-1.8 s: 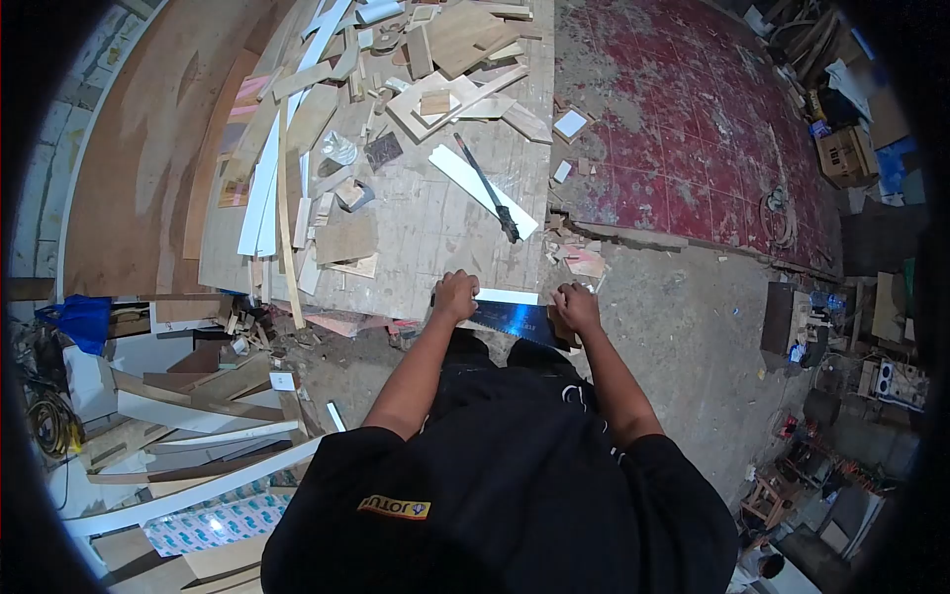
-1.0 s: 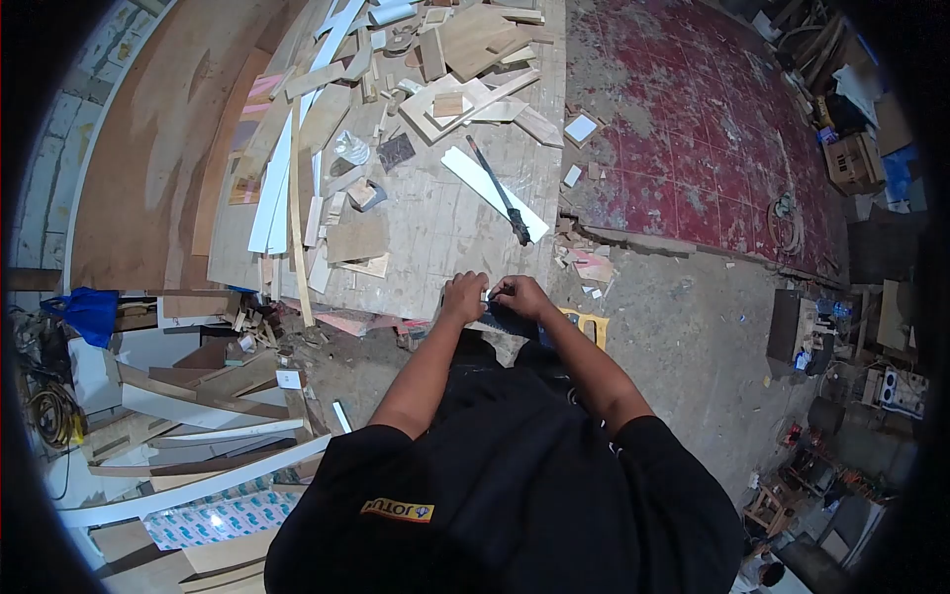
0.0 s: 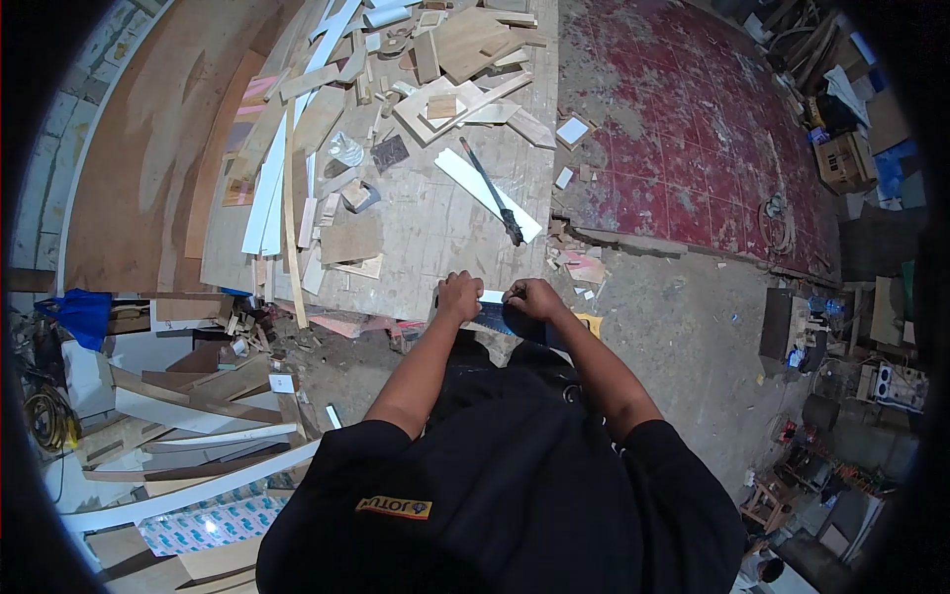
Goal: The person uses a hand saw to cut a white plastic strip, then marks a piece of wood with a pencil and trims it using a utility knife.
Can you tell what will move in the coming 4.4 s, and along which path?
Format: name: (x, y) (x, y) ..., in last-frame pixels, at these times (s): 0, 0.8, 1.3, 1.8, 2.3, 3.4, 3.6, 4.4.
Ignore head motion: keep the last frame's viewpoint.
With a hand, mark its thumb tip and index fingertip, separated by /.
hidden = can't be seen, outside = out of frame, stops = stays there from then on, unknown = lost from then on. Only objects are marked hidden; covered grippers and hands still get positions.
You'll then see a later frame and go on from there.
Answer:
hand saw with yellow handle: (517, 322) (522, 322) (522, 323) (525, 323) (509, 287) (346, 237) (320, 218) (287, 214)
dark pencil: (512, 293) (535, 295) (570, 302) (591, 304) hidden (408, 258) (397, 227) (372, 215)
left hand: (477, 306)/(477, 295) (478, 306)/(473, 292) (471, 303)/(471, 294) (475, 306)/(470, 291) (464, 297)/(427, 281) (383, 275)/(383, 266) (348, 275)/(347, 263) (288, 257)/(276, 247)
right hand: (509, 302)/(509, 298) (534, 304)/(533, 299) (571, 307)/(570, 300) (588, 307)/(591, 309) (571, 287)/(575, 301) (397, 265)/(409, 264) (380, 246)/(383, 233) (380, 226)/(376, 223)

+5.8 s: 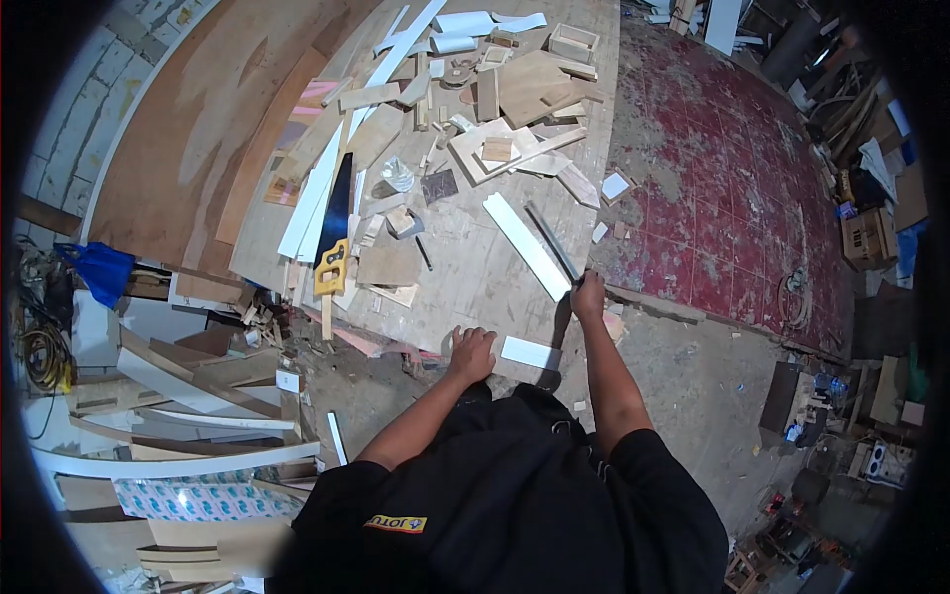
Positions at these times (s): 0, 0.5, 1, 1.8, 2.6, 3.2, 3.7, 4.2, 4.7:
short white plastic strip: (530, 353) (532, 354) (533, 354) (535, 354) (538, 357) (548, 336) (558, 337) stops
hacksaw with black handle: (555, 247) (529, 268) (518, 280) (554, 232) (588, 254) (577, 317) (584, 323) (587, 331) (592, 332)
long white plastic strip: (527, 245) (527, 245) (515, 249) (532, 204) (538, 194) stops
left hand: (489, 355)/(492, 334) (510, 364)/(520, 339) (511, 365)/(522, 338) (511, 374)/(522, 340) (514, 357)/(525, 337) (534, 323)/(539, 315) (547, 346)/(560, 314) (550, 355)/(566, 309) (553, 358)/(570, 311)
right hand: (579, 282)/(583, 275) (554, 302)/(569, 281) (559, 279)/(570, 273) (584, 259)/(590, 258) (611, 288)/(616, 289) (556, 354)/(562, 354) (559, 355)/(563, 360) (556, 364)/(563, 362) (561, 362)/(567, 362)

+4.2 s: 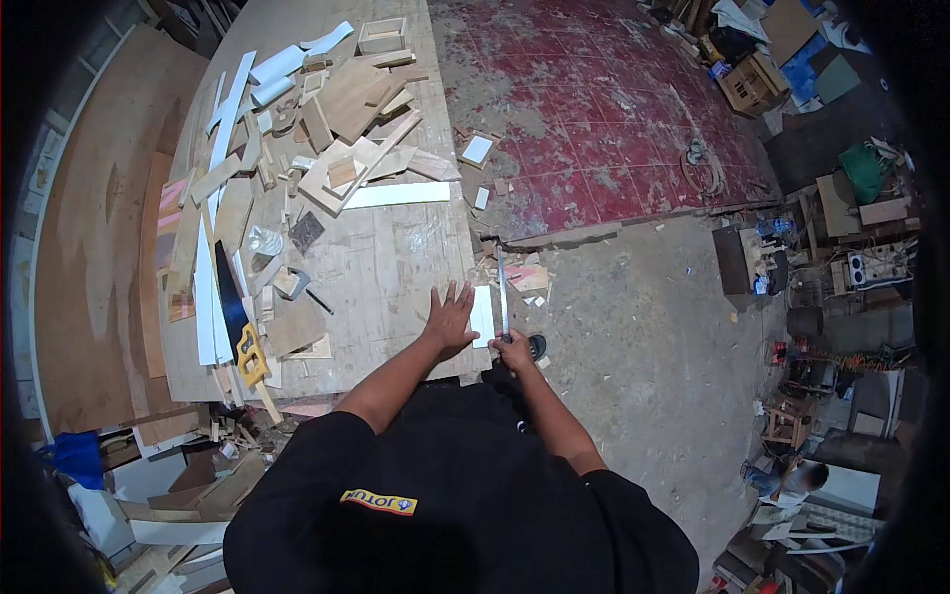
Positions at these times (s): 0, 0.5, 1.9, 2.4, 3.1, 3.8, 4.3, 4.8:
short white plastic strip: (482, 316) (485, 315) (483, 292) stops
hacksaw with black handle: (503, 297) (508, 296) (505, 280) (504, 276) (503, 272) stops
small brown plywood board: (294, 327) (294, 327) (292, 330) (326, 305) (452, 294) stops
left hand: (476, 337)/(469, 288) (480, 338)/(474, 288) (314, 338)/(292, 315) (342, 326)/(320, 284) (463, 321)/(458, 271) (473, 280)/(453, 249) (472, 277)/(452, 248) (474, 272)/(459, 244)
right hand: (488, 342)/(494, 337) (492, 338)/(498, 334) (488, 318)/(494, 312) stops

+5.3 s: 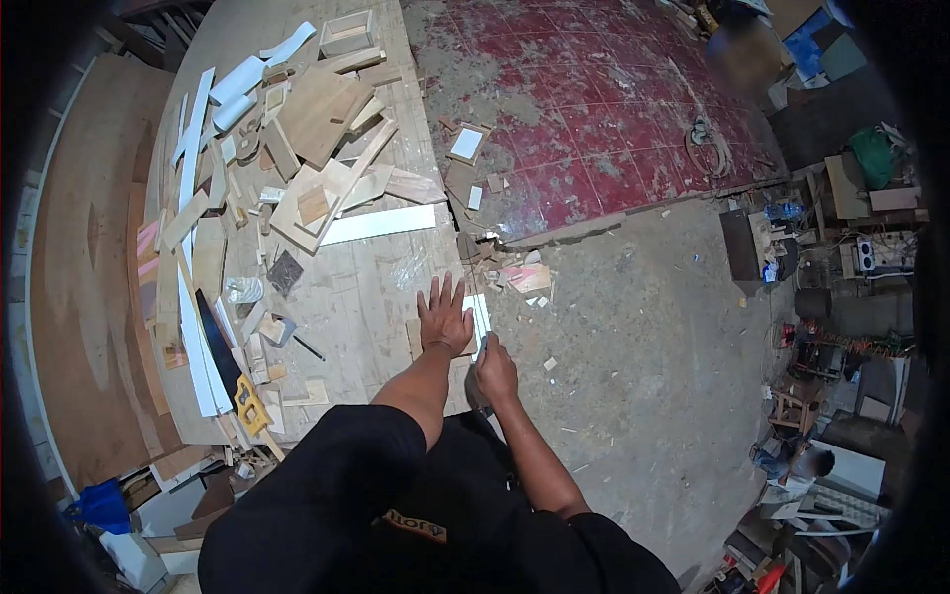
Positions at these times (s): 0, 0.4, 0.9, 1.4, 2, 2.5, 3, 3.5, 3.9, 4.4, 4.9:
right hand: (485, 350)/(492, 335) (480, 362)/(490, 338) (476, 364)/(483, 360) (480, 361)/(488, 360) (478, 357)/(486, 355) (476, 342)/(483, 340) (476, 344)/(483, 340) (476, 342)/(482, 343) (476, 346)/(483, 345) (477, 344)/(485, 345) (483, 336)/(485, 334)

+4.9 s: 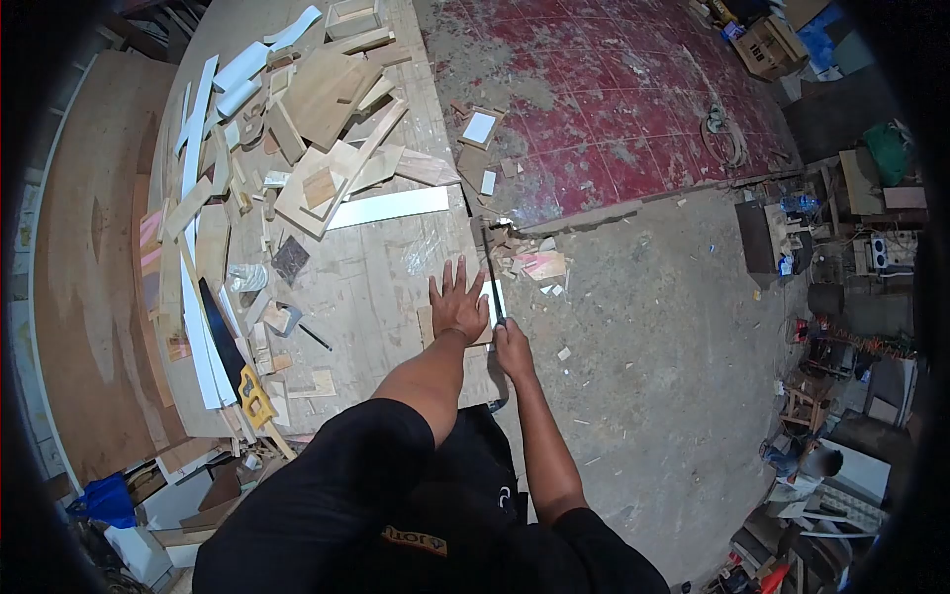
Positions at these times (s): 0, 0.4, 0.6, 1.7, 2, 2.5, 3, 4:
hacksaw with black handle: (497, 300) (494, 312) (493, 315) (497, 349) (495, 336) (491, 311) (494, 339) (495, 336)
right hand: (498, 325)/(500, 323) (497, 335)/(504, 335) (496, 339)/(503, 339) (502, 372)/(509, 371) (499, 360)/(507, 359) (493, 329)/(501, 329) (499, 363)/(507, 365) (501, 356)/(509, 359)

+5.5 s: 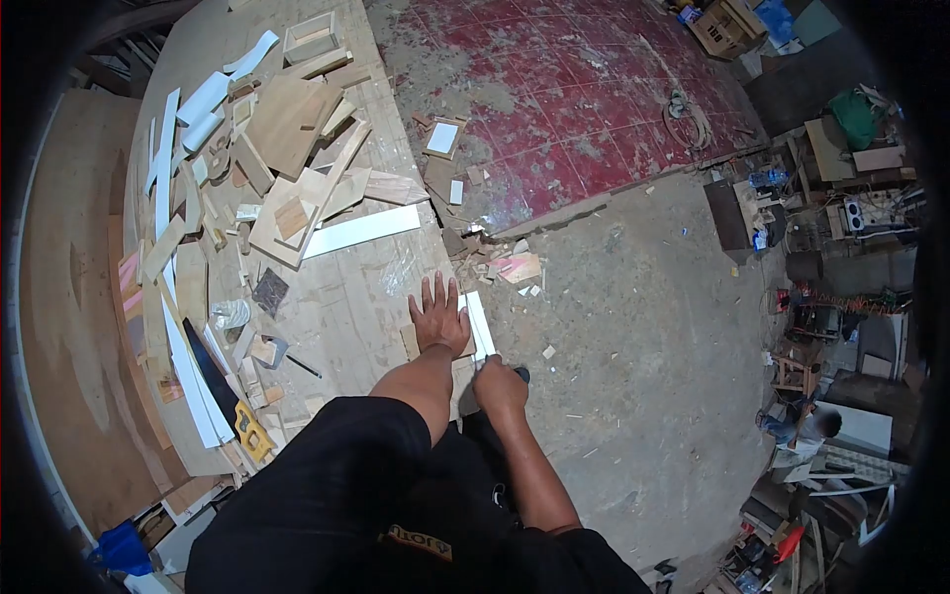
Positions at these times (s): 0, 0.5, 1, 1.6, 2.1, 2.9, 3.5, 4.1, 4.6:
hacksaw with black handle: (478, 347) (474, 327) (470, 313) (471, 314) (476, 339) (469, 308) (470, 311) (472, 312) (472, 324)
right hand: (487, 370)/(494, 368) (479, 342)/(484, 341) (469, 329)/(476, 333) (473, 333)/(478, 336) (478, 353)/(485, 357) (465, 314)/(472, 329) (467, 315)/(476, 328) (474, 328)/(477, 331) (476, 347)/(480, 346)

